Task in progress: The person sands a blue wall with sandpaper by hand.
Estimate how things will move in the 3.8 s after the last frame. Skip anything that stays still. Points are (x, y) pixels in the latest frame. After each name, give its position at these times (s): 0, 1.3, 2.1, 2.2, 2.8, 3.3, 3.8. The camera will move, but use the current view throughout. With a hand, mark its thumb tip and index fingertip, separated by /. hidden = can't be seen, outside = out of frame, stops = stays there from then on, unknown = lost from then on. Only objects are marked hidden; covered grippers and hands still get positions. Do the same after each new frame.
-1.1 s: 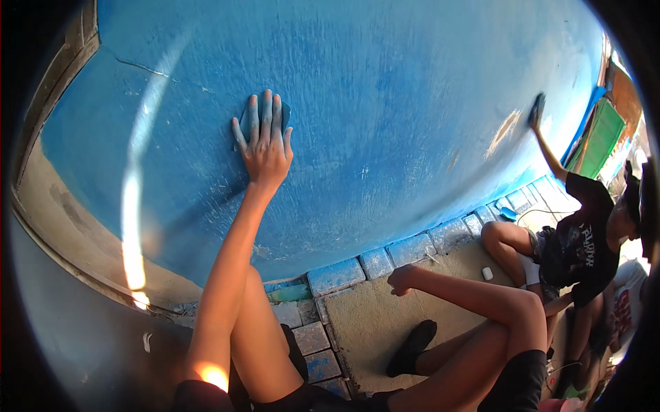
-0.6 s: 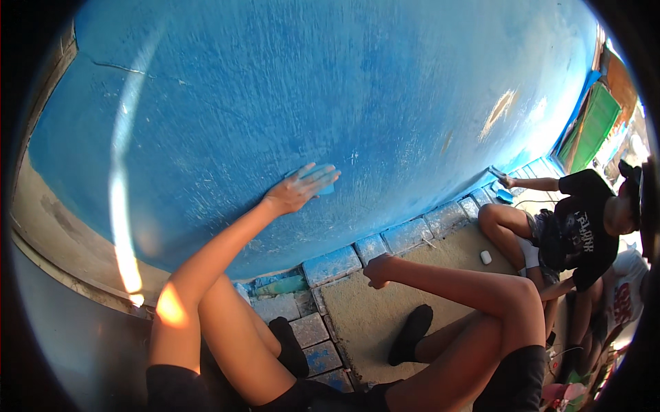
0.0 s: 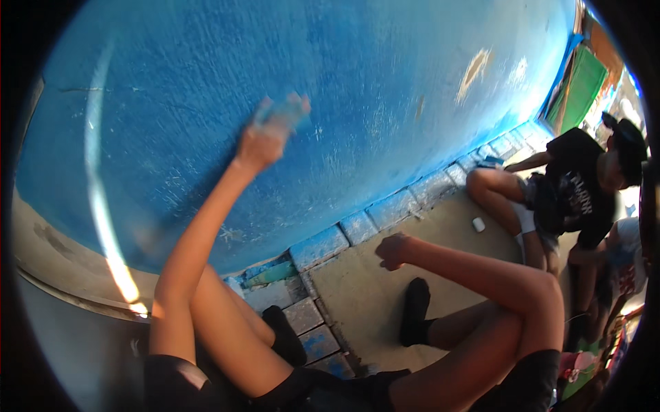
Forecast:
blue sandpaper piece: (283, 115) (315, 153) (302, 193) (303, 190) (306, 180) (312, 181) (284, 142)
left hand: (287, 144)/(309, 123) (310, 162)/(331, 149) (300, 192)/(321, 185) (303, 190)/(324, 184) (304, 183)/(324, 173) (302, 181)/(323, 171) (277, 151)/(302, 134)
right hand: (379, 269)/(387, 260) (384, 255)/(384, 247) (388, 251)/(393, 245) (389, 258)/(392, 252) (393, 259)/(400, 255) (391, 263)/(399, 258) (376, 264)/(383, 258)

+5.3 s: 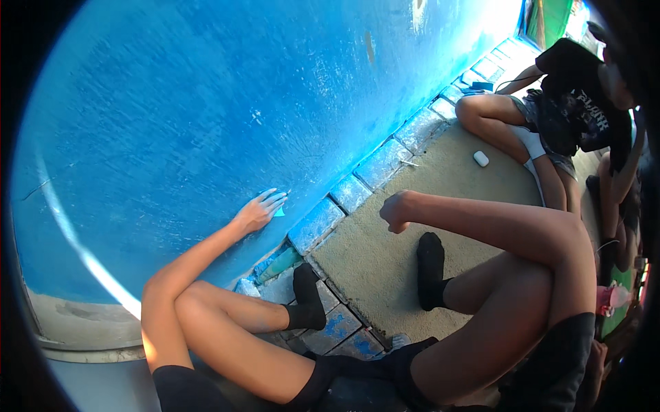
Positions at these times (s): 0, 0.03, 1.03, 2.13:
blue sandpaper piece: (270, 206) (276, 202) (279, 197) (275, 189)
left hand: (268, 213)/(280, 200) (271, 212)/(283, 199) (280, 205)/(292, 192) (284, 193)/(296, 180)

